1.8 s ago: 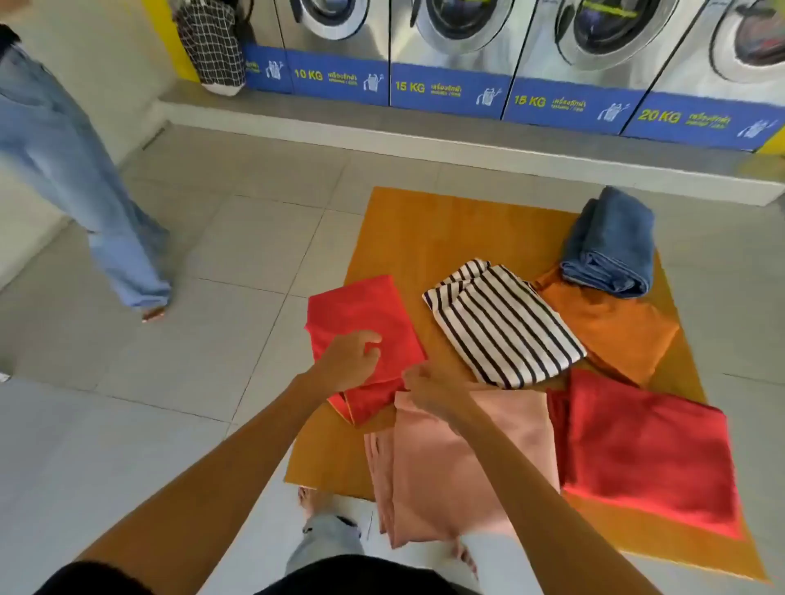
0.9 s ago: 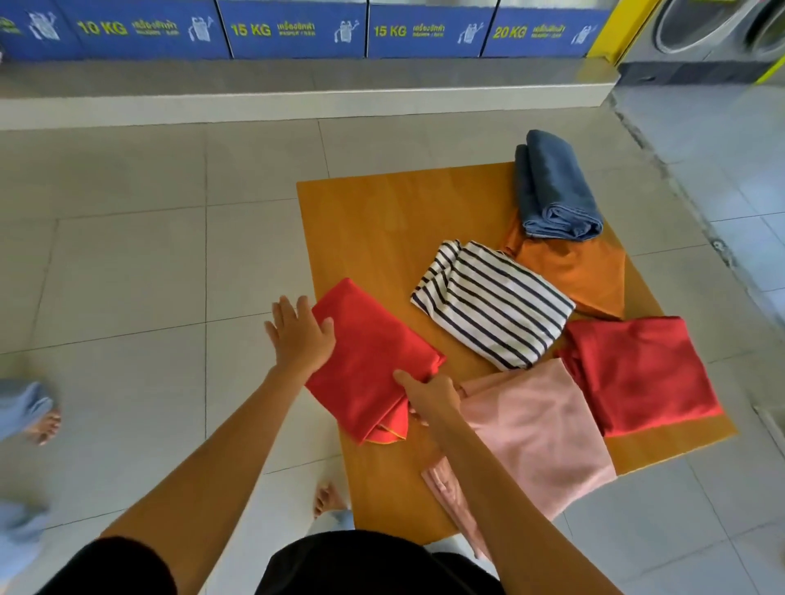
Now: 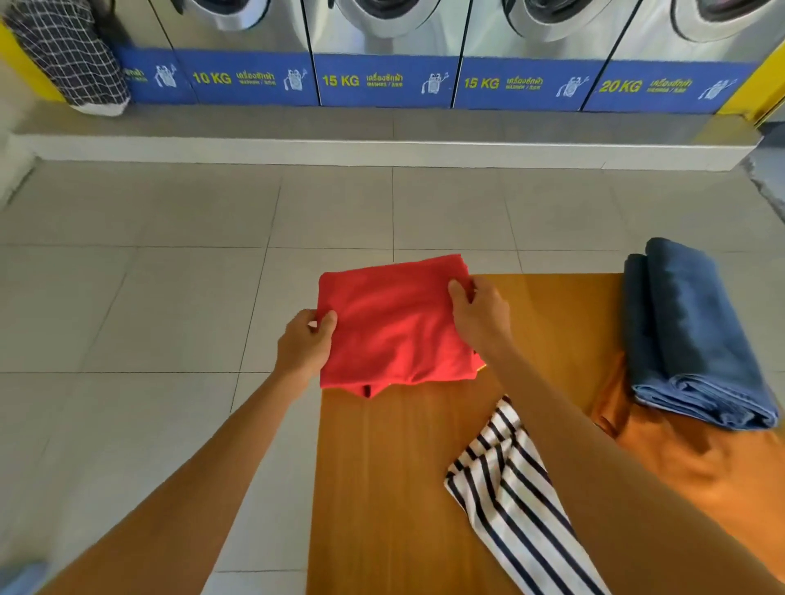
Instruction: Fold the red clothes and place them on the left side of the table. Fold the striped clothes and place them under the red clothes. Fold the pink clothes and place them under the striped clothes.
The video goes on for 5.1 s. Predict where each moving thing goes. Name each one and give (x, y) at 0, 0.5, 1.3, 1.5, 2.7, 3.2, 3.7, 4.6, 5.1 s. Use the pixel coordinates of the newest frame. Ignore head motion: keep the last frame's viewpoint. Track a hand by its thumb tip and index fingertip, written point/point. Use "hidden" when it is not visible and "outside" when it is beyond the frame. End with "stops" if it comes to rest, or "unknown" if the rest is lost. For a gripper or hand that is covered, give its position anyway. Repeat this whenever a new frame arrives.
black and white striped garment: (521, 509) (521, 509) (538, 528) (458, 503) (406, 442) stops
left hand: (336, 309)/(327, 317) (340, 341)/(328, 333) (503, 513)/(497, 499) (415, 508)/(396, 471) outside outside outside outside outside
right hand: (456, 281)/(458, 288) (468, 320)/(477, 310) (602, 520)/(605, 520) (530, 474)/(541, 462) outside outside outside/(462, 571) outside outside

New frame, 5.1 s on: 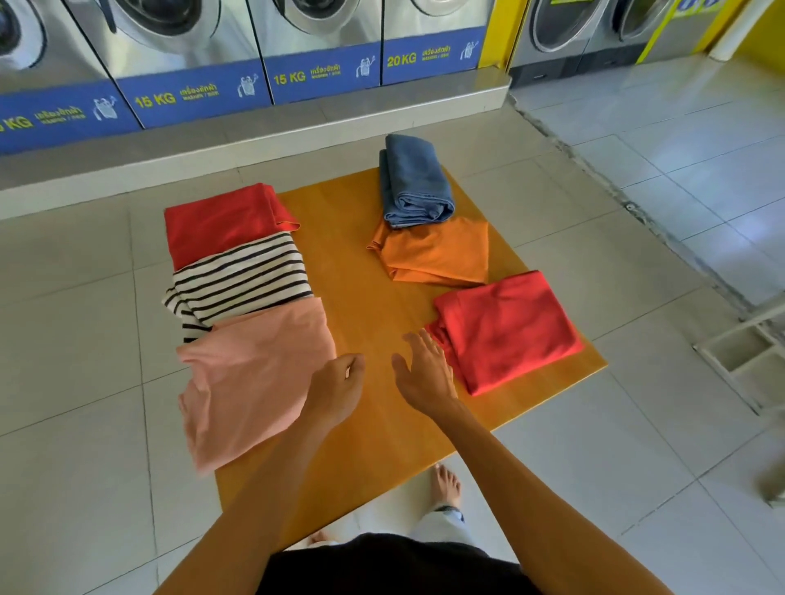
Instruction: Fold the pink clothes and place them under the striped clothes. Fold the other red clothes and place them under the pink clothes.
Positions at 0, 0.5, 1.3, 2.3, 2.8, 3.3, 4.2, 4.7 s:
red garment: (505, 330) (494, 334) (477, 341) (365, 433) (303, 467) (307, 458) (311, 476) (311, 476)
left hand: (362, 355)/(368, 367) (453, 320)/(446, 327) (459, 309)/(433, 318) (334, 430)/(310, 433) (231, 502)/(204, 494) (220, 510)/(197, 502) (276, 347)/(283, 334) (362, 230)/(366, 229)
right hand: (395, 355)/(407, 333) (538, 295)/(552, 288) (517, 299)/(533, 298) (403, 383)/(411, 375) (344, 414)/(352, 410) (339, 418)/(348, 420) (332, 315)/(329, 318) (420, 214)/(416, 230)

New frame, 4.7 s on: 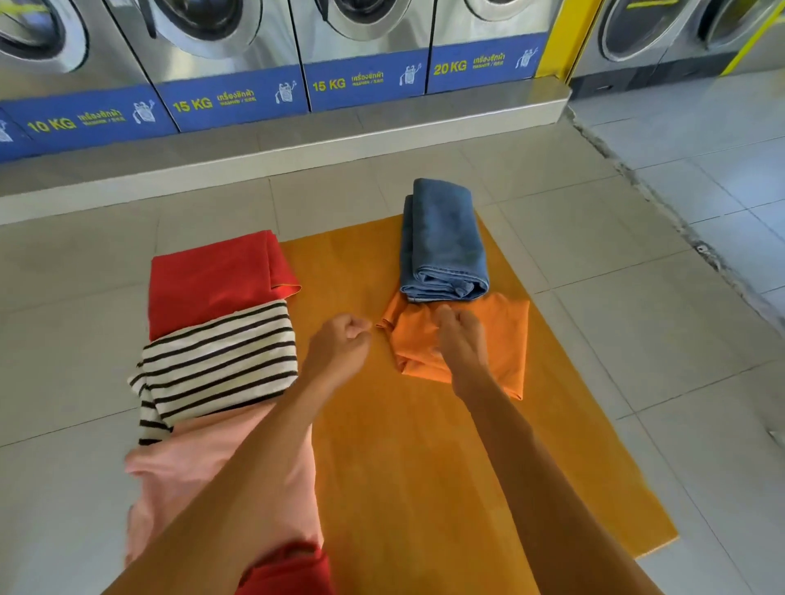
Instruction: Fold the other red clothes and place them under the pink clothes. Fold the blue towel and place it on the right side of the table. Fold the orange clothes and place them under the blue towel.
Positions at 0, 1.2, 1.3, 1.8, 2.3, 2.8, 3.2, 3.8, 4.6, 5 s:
blue towel: (443, 242) (346, 235) stops
orange garment: (460, 341) (460, 341) (460, 341) (460, 341) (460, 341) (430, 337) (364, 326) (368, 331) (373, 319) (373, 319)
left hand: (365, 328)/(371, 323) (305, 237)/(293, 231) (297, 243)/(289, 240) (293, 236)/(277, 239) (289, 253)/(278, 260) (397, 310)/(386, 324) (326, 339)/(320, 331) (322, 365)/(315, 354) (274, 444)/(277, 424) (195, 495)/(198, 471)
right hand: (443, 309)/(436, 325) (361, 234)/(373, 248) (384, 230)/(406, 237) (382, 223)/(414, 226) (401, 239)/(422, 234) (447, 301)/(466, 311) (398, 290)/(410, 304) (405, 306)/(421, 301) (368, 352)/(376, 334) (269, 429)/(266, 407)

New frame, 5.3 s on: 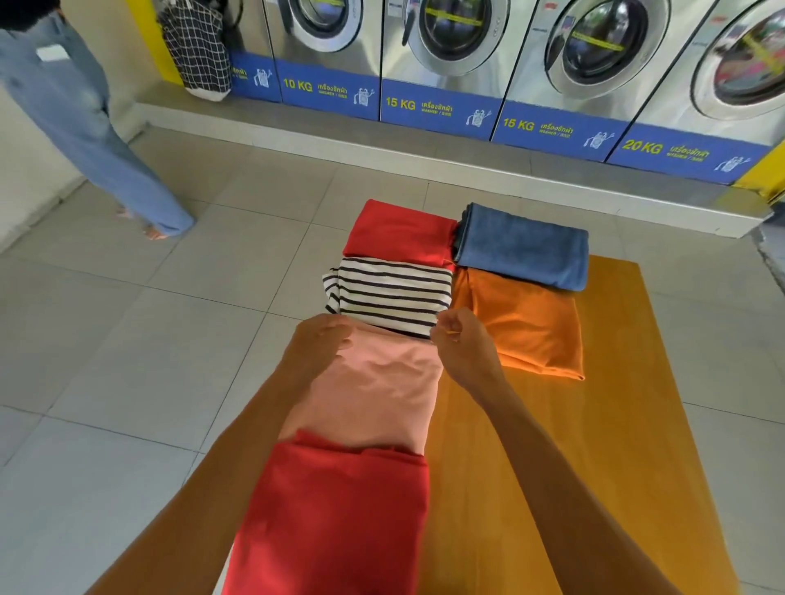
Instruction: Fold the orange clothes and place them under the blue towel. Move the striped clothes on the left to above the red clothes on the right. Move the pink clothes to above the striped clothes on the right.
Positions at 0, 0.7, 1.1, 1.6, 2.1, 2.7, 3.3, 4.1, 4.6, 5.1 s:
black and white striped garment: (390, 296) (393, 298) (390, 294) (398, 229) (402, 234) (404, 234) (402, 262) stops
pink garment: (368, 390) (368, 390) (368, 390) (368, 390) (368, 390) (368, 390) (367, 383) (371, 370) (396, 241) (401, 228)
left hand: (347, 329)/(354, 323) (365, 267)/(331, 285) (370, 270)/(358, 286) (371, 196)/(369, 207) (372, 213)/(367, 219) (367, 209)/(359, 223) (320, 334)/(304, 349) (342, 327)/(327, 337) (359, 198)/(358, 207) (374, 196)/(366, 208)
right hand: (437, 326)/(438, 316) (436, 294)/(431, 308) (416, 289)/(421, 285) (441, 218)/(444, 218) (447, 232)/(454, 212) (443, 234)/(450, 216) (408, 376)/(430, 385) (412, 345)/(432, 345) (441, 220)/(451, 223) (449, 218)/(450, 221)

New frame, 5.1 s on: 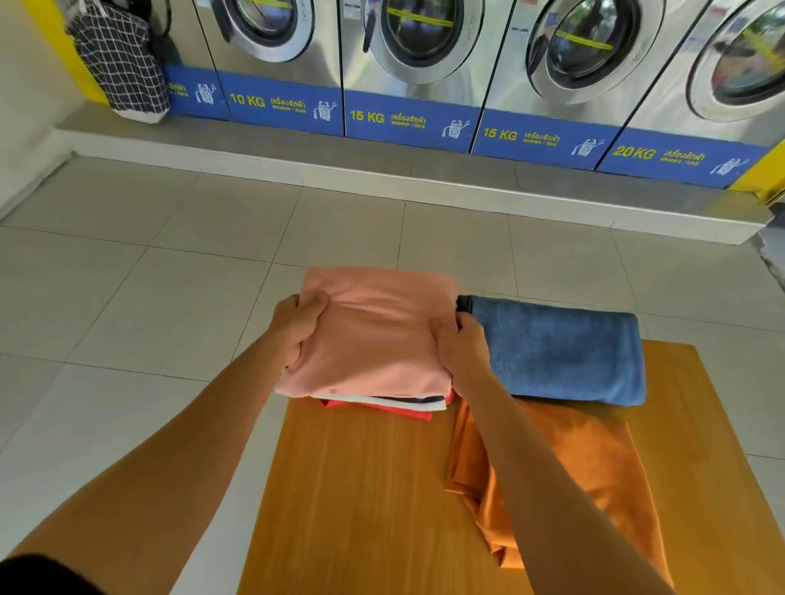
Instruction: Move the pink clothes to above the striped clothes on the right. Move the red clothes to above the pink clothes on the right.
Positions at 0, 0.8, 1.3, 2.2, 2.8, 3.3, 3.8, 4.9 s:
pink garment: (372, 334) (368, 389) stops
red garment: outside outside outside outside outside (355, 440) (379, 322) (380, 350)
left hand: (328, 293)/(320, 303) (271, 364)/(260, 350) outside outside outside (262, 374)/(274, 390) (321, 275)/(314, 302) (327, 406)/(326, 407)
right hand: (441, 319)/(442, 316) (457, 371)/(463, 360) outside outside outside (456, 398)/(442, 411) (449, 297)/(444, 311) (596, 438)/(618, 431)

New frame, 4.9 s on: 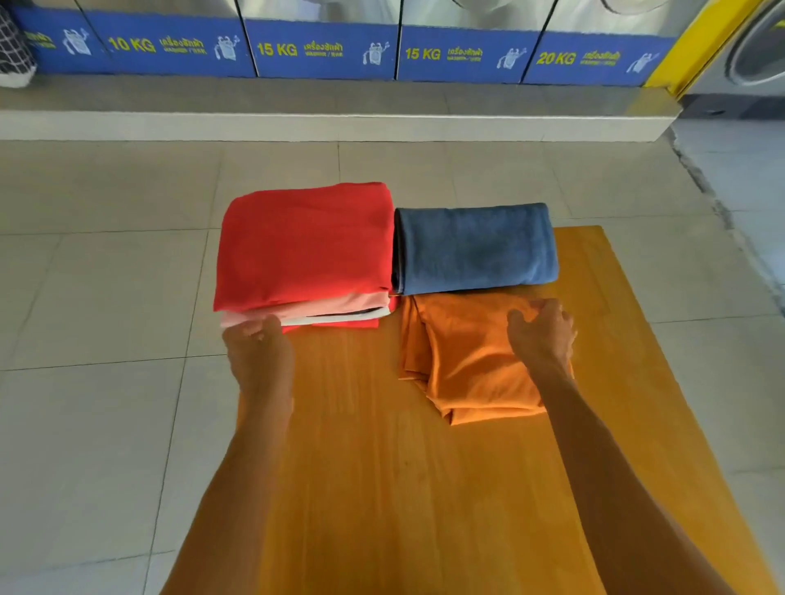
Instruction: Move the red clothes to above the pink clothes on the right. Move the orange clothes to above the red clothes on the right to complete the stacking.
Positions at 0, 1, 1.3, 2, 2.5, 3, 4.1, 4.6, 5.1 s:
orange garment: (481, 356) (420, 482) (414, 502) (397, 527) (367, 451) (294, 180) (307, 238) (310, 244) (305, 237)
left hand: (272, 327)/(274, 330) (353, 449)/(339, 453) (343, 461)/(335, 468) (344, 490)/(326, 490) (298, 435)/(294, 412) (205, 134)/(217, 155) (221, 218)/(197, 200) (329, 259)/(295, 219) (309, 213)/(293, 184)
right hand: (514, 310)/(533, 303) (474, 447)/(478, 458) (473, 464)/(478, 468) (457, 476)/(456, 476) (429, 406)/(431, 391) (357, 135)/(358, 141) (383, 187)/(384, 181) (356, 184)/(365, 159) (320, 234)/(328, 211)

